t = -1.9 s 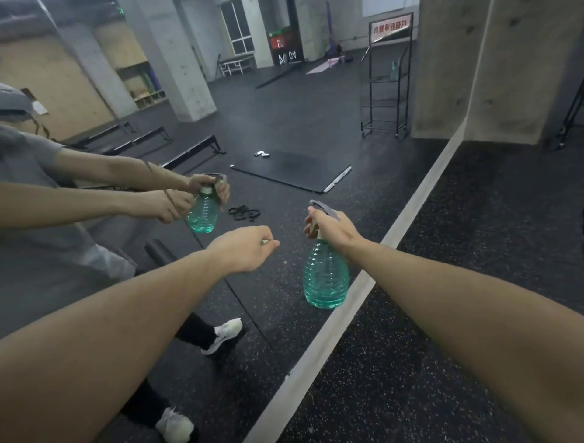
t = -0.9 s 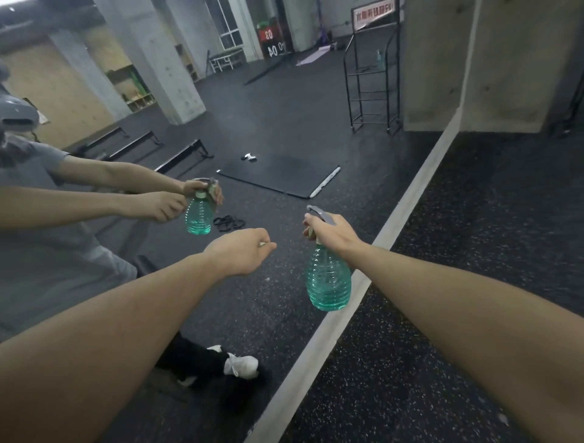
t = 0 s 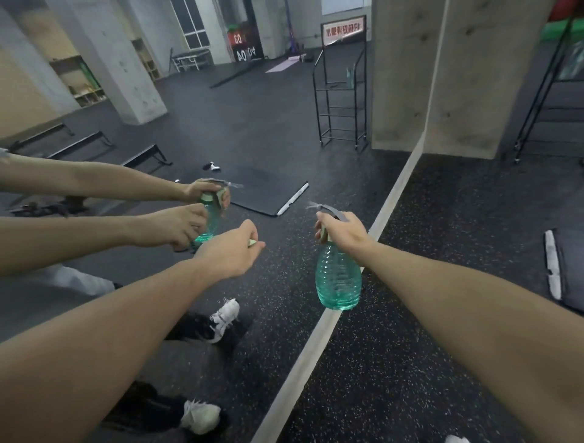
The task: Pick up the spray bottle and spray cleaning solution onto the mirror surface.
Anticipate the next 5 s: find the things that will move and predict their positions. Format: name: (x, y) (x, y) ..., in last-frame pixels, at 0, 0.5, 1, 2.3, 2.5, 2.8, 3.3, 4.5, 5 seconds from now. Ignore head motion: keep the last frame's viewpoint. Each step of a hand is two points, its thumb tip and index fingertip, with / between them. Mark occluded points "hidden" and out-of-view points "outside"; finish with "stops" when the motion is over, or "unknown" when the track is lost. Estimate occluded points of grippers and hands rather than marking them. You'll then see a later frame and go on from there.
green spray bottle: (338, 269) (387, 208) (423, 176) (428, 122) (436, 115) (447, 101) (461, 90) (470, 61) (481, 53)
small pale green nozzle cap: (252, 242) (302, 193) (359, 153) (388, 105) (393, 99) (406, 87) (426, 73) (440, 51) (453, 42)
left hand: (262, 240)/(250, 241) (311, 192)/(298, 194) (367, 151)/(355, 153) (393, 103)/(385, 104) (397, 98)/(390, 99) (412, 86)/(404, 87) (430, 73)/(424, 73) (444, 50)/(439, 51) (456, 41)/(452, 42)
right hand: (320, 213)/(318, 231) (365, 164)/(364, 177) (407, 134)/(403, 148) (419, 90)/(416, 101) (424, 85)/(422, 97) (434, 75)/(434, 87) (446, 67)/(445, 73) (458, 43)/(458, 47) (471, 35)/(468, 41)

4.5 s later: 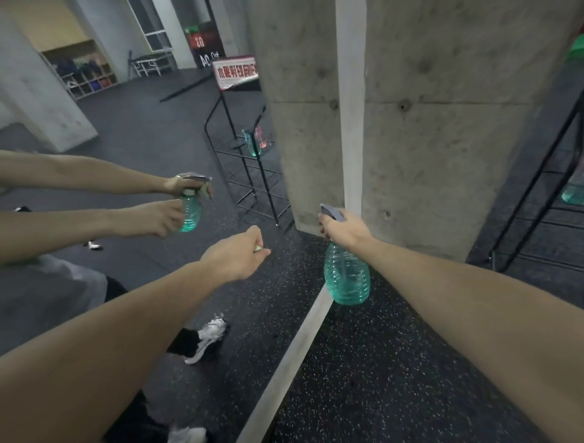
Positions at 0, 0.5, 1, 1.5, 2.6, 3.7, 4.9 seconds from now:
green spray bottle: (346, 266) (392, 212) (394, 187) (397, 168) (428, 128) (404, 134) (412, 133)
small pale green nozzle cap: (258, 248) (312, 199) (332, 167) (344, 141) (395, 101) (368, 106) (375, 110)
left hand: (268, 246)/(255, 247) (321, 198)/(310, 200) (339, 165)/(330, 168) (348, 140)/(348, 139) (393, 97)/(399, 97) (367, 96)/(368, 109) (369, 106)/(376, 116)
right hand: (319, 213)/(323, 219) (369, 168)/(367, 175) (367, 155)/(368, 165) (369, 141)/(373, 151) (402, 108)/(389, 115) (371, 120)/(373, 123) (378, 120)/(375, 125)

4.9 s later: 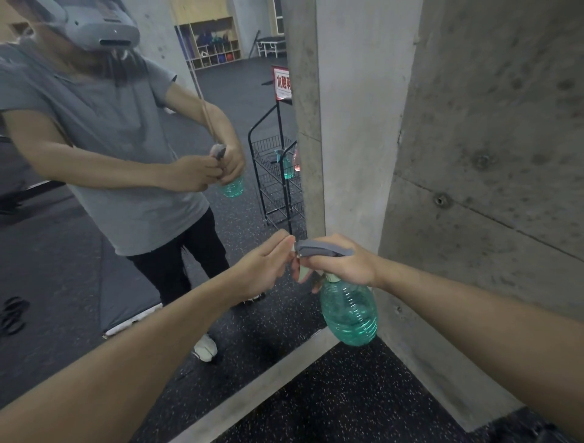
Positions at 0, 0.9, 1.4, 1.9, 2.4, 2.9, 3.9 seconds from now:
green spray bottle: (347, 303) (356, 320) (363, 316) (367, 305) (381, 300) (402, 311) (394, 311)
small pale green nozzle cap: (295, 247) hidden hidden (320, 234) (339, 224) hidden hidden
left hand: (290, 235)/(288, 258) (300, 240)/(300, 259) (309, 227)/(306, 257) (316, 221)/(319, 257) (331, 213)/(326, 249) (351, 225)/(349, 248) (354, 269)/(353, 283)
right hand: (301, 260)/(294, 265) (307, 258)/(298, 272) (309, 258)/(300, 270) (320, 247)/(307, 257) (337, 238)/(323, 248) (355, 251)/(340, 276) (370, 284)/(368, 278)

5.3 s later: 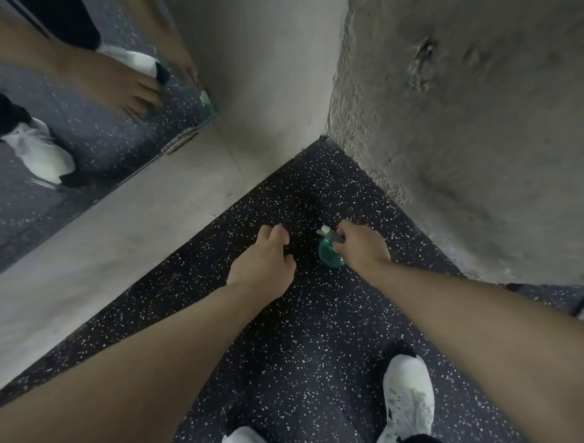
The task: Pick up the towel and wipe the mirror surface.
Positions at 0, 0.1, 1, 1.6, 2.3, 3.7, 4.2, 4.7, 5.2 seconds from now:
green spray bottle: (331, 249) (329, 251) (373, 285) (373, 285) (373, 285) (373, 285) hidden hidden hidden
small pale green nozzle cap: (324, 230) (321, 232) (340, 247) (340, 247) (340, 247) (340, 247) hidden hidden hidden

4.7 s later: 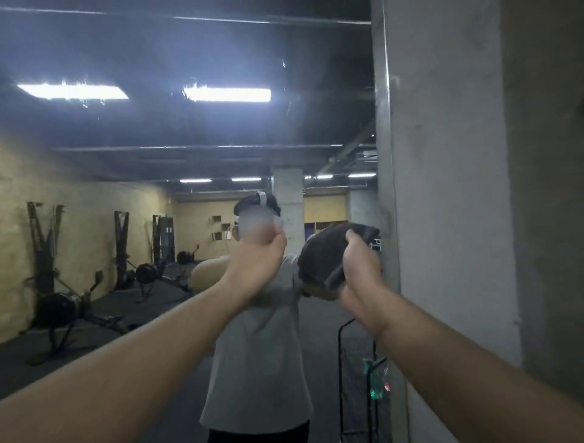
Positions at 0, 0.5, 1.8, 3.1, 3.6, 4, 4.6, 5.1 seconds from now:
dark gray folded towel: (330, 256) (275, 104) (339, 48) (280, 28) (345, 14) (269, 13) outside (340, 34)
left hand: (282, 234)/(287, 241) (228, 148)/(230, 119) (259, 86)/(264, 80) (254, 93)/(252, 99) (255, 93)/(252, 95) (255, 91)/(251, 86) (253, 97)/(250, 85) (256, 99)/(254, 85)
right hand: (346, 230)/(339, 240) (262, 103)/(276, 78) (319, 19)/(332, 12) (258, 32)/(249, 4) (323, 2)/outside (250, 13)/outside outside (319, 27)/outside

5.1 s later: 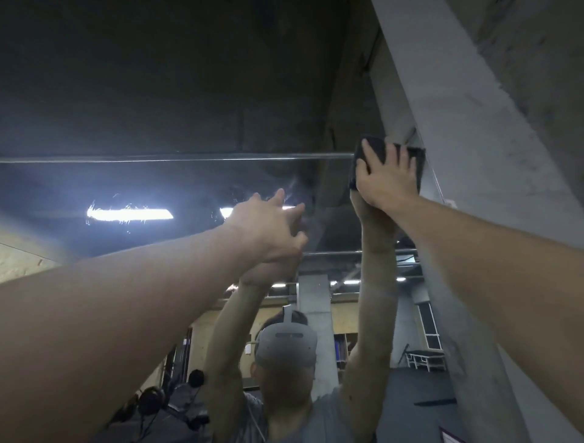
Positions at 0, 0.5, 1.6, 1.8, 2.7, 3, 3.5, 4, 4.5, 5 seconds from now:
dark gray folded towel: (388, 167) (269, 190) (294, 233) (423, 224) (328, 244) (284, 207) (259, 242) (199, 197) (280, 168) (192, 220)
left hand: (302, 232)/(298, 216) (251, 239)/(247, 224) (248, 260)/(244, 251) (257, 265)/(254, 257) (208, 298)/(210, 282) (168, 321)/(164, 308) (160, 308)/(164, 293) (137, 290)/(135, 274) (149, 265)/(152, 255) (138, 277)/(137, 268)
right hand: (362, 162)/(366, 140) (242, 198)/(232, 175) (278, 251)/(266, 223) (390, 225)/(397, 197) (299, 250)/(299, 216) (255, 207)/(255, 182) (241, 262)/(223, 236) (167, 212)/(158, 189) (248, 164)/(257, 141) (164, 246)/(153, 223)

